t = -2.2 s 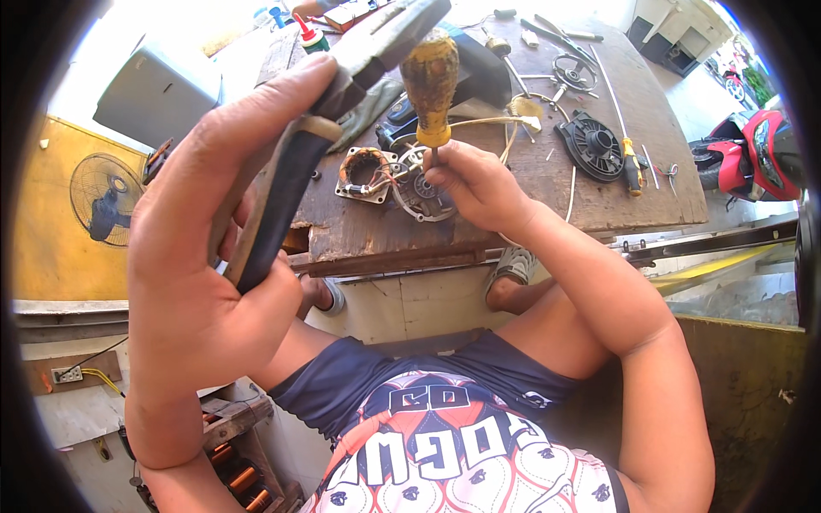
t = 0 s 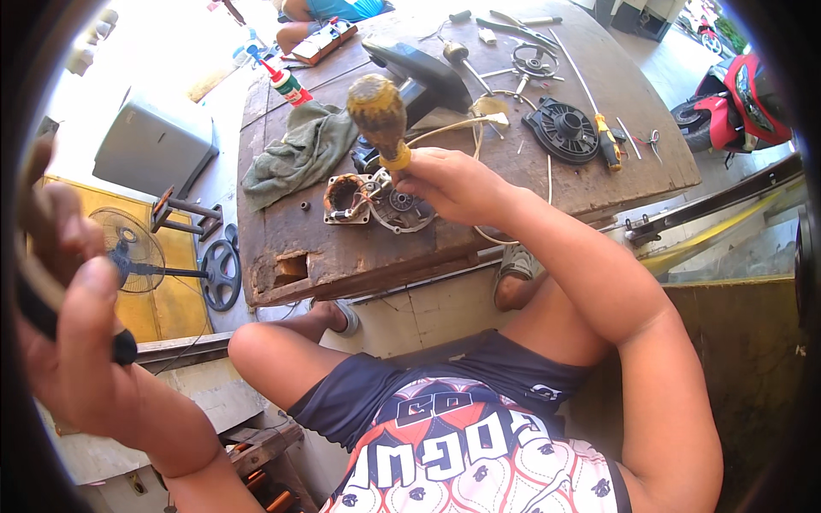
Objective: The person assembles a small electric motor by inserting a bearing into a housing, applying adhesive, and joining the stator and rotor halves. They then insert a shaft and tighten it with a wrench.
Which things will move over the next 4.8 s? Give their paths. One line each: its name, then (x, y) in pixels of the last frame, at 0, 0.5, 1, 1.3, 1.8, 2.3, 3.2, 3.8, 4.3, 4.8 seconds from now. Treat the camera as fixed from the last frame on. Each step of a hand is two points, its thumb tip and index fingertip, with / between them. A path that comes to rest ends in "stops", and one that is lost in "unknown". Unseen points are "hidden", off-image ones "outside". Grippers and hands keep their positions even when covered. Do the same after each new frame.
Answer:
combination pliers with black and tan handles: (45, 276) (207, 187) (273, 180) (283, 173) (276, 160) stops
large worn yellow-handled screwdriver: (389, 141) (416, 107) (444, 65) (488, 43) (514, 77) (503, 75) stops
gray-green rag: (301, 151) (301, 151) (301, 151) (301, 151) (301, 151) (301, 151) (293, 111) (315, 145) stops
square stator with copper windings: (348, 199) (348, 199) (348, 199) (348, 199) (345, 188) (352, 200) (330, 187) stops
small metal bearing ring: hidden hidden hidden hidden hidden hidden hidden (323, 107) (332, 111) (361, 136)
right hand: (400, 190)/(398, 178) (407, 163)/(406, 154) (470, 115)/(479, 104) (502, 95)/(514, 88) (524, 106)/(542, 105) (451, 148)/(472, 123) (430, 236)/(405, 154) (420, 251)/(402, 148) (410, 250)/(410, 157) (416, 244)/(405, 155)

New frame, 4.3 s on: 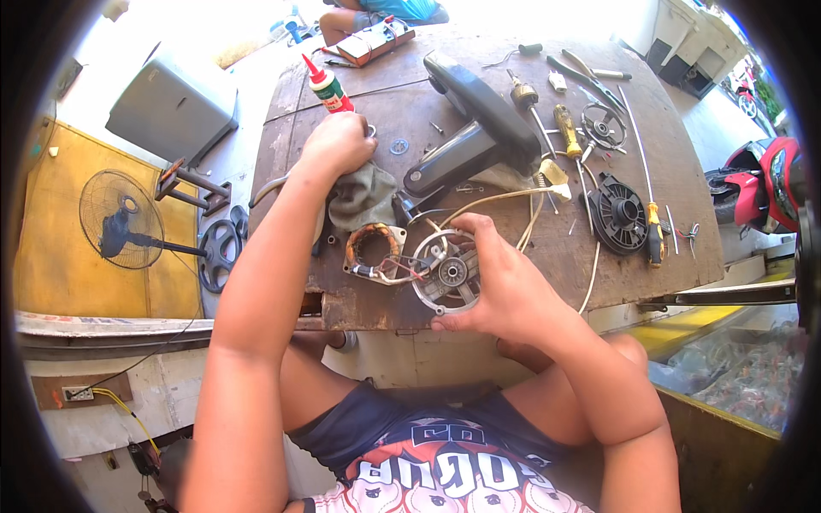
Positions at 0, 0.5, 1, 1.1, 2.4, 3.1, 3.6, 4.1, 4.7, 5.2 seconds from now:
combination pliers with black and tan handles: (318, 224) (318, 224) (318, 224) (318, 224) (318, 224) (318, 224) (318, 224) (318, 224) (301, 187) (261, 199)
round aluminum motor housing: (450, 272) (455, 268) (465, 269) (464, 269) (467, 271) (465, 274) (468, 277) (461, 268) stops
small metal bearing ring: (371, 130) (402, 174) (451, 249) (449, 249) (453, 270) (460, 267) (462, 270) (461, 267) hidden hidden
left hand: (366, 140)/(359, 133) (427, 241)/(433, 223) (441, 275)/(461, 257) (440, 281)/(461, 261) (451, 282)/(459, 259) (448, 267)/(449, 250) (450, 267)/(456, 252) (290, 193)/(285, 184) (322, 233)/(303, 199) (269, 220)/(268, 178)
right hand: (438, 323)/(458, 221) (448, 322)/(452, 216) (449, 326)/(452, 213) (449, 327)/(453, 214) (455, 328)/(454, 214) (456, 267)/(457, 218) (458, 267)/(457, 217) (468, 270)/(473, 212) (584, 192)/(598, 188) (604, 173)/(606, 174)

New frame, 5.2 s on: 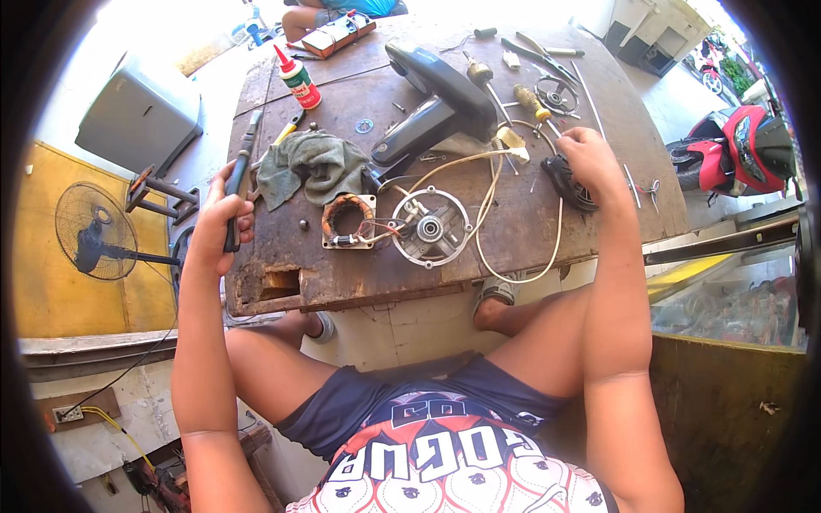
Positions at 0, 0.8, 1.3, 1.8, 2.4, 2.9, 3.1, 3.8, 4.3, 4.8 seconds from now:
combination pliers with black and tan handles: (240, 173) (213, 195) (240, 231) (300, 233) (265, 208) (289, 175) (44, 200) (274, 174) (214, 93) (267, 198)
large worn yellow-handled screwdriver: (539, 112) (392, 168) (390, 206) (380, 181) (432, 152) (396, 170) (391, 164) (452, 135) (426, 147) (507, 118)
left hand: (244, 203)/(241, 166) (231, 289)/(202, 184) (217, 324)/(205, 200) (245, 320)/(245, 203) (226, 318)/(232, 182) (201, 294)/(230, 148) (98, 268)/(81, 148) (219, 308)/(252, 144) (214, 212)/(265, 32) (272, 232)/(262, 190)
right hand: (560, 139)/(563, 141) (402, 223)/(400, 200) (401, 235)/(398, 215) (400, 231)/(396, 208) (416, 214)/(423, 197) (407, 220)/(405, 199) (405, 220)/(403, 197) (421, 198)/(435, 189) (414, 205)/(423, 187) (443, 181)/(456, 174)

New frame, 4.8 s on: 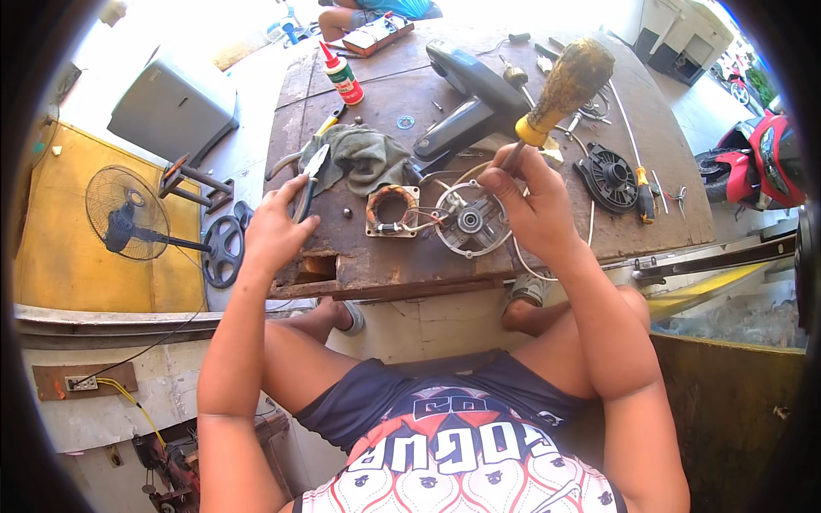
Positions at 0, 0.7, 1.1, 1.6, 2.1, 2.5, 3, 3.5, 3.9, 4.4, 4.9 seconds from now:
large worn yellow-handled screwdriver: (541, 118) (398, 157) (418, 168) (422, 150) (301, 75) (355, 129) stops
white and green squeeze bottle with red nozzle: (343, 77) (343, 77) (343, 77) (343, 77) (343, 77) (343, 77) (379, 117) (400, 225) (404, 221) (402, 220) (410, 217)
left hand: (311, 219)/(303, 178) (455, 167)/(412, 113) (472, 189)/(441, 142) (469, 169)/(441, 126) (346, 73)/(307, 60) (347, 96)/(316, 87) (370, 142)/(362, 111) (368, 240)/(393, 200) (375, 231)/(401, 192) (375, 232)/(399, 194) (377, 227)/(406, 190)
right hand: (481, 175)/(494, 169) (454, 271)/(473, 163) (447, 264)/(466, 170) (448, 258)/(465, 173) (468, 278)/(472, 166) (470, 274)/(467, 178) (467, 274)/(469, 181) (468, 269)/(468, 174) stops

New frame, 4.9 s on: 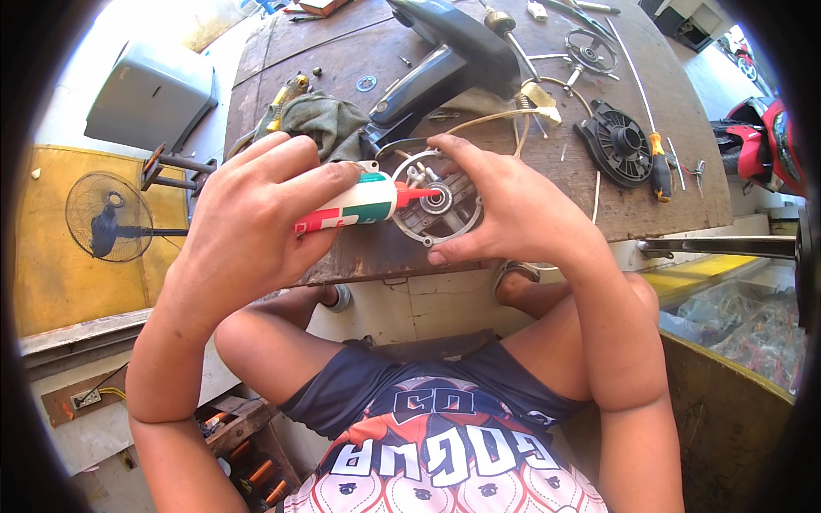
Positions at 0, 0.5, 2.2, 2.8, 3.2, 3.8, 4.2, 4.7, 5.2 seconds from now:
white and green squeeze bottle with red nozzle: (362, 203) (364, 209) (368, 216) (370, 203) (369, 196) (296, 132) (227, 106) (242, 98) (234, 101)
left hand: (320, 221)/(349, 173) (311, 227)/(353, 180) (320, 224)/(354, 188) (320, 210)/(362, 173) (325, 205)/(357, 167) (294, 171)/(283, 117) (242, 109)/(217, 103) (256, 98)/(229, 100) (324, 231)/(314, 168)
right hand: (438, 256)/(440, 136) (436, 252)/(438, 139) (454, 261)/(431, 159) (456, 253)/(432, 152) (447, 252)/(443, 144) (454, 255)/(441, 143) (458, 261)/(444, 144) stops

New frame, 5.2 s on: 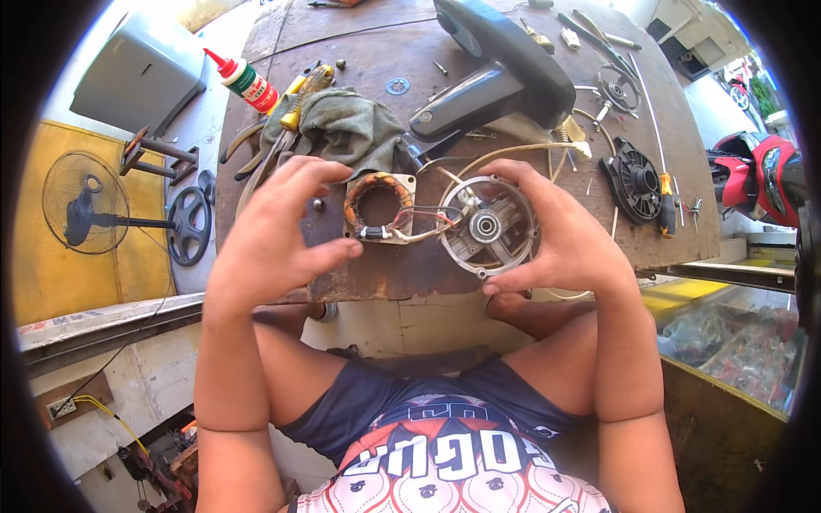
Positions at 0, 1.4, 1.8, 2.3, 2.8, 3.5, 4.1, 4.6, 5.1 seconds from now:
square stator with copper windings: (380, 208) (352, 176) (342, 170) (343, 185) (364, 235) (373, 216) (383, 203) (388, 215) (395, 216)
round aluminum motor housing: (488, 226) (485, 213) (481, 216) (452, 236) (480, 217) (468, 235) (467, 235) (450, 238) (450, 234)
left hand: (345, 247)/(340, 175) (348, 202)/(352, 130) (297, 176)/(328, 104) (368, 237)/(356, 118) (342, 261)/(364, 154) (369, 251)/(403, 185) (415, 231)/(413, 188) (416, 246)/(379, 150) (425, 252)/(384, 160)
right hand: (489, 287)/(486, 165) (467, 275)/(481, 151) (467, 280)/(471, 158) (448, 308)/(440, 172) (470, 277)/(475, 150) (459, 297)/(454, 167) (449, 296)/(460, 168) (424, 272)/(451, 185) (424, 266)/(455, 183)

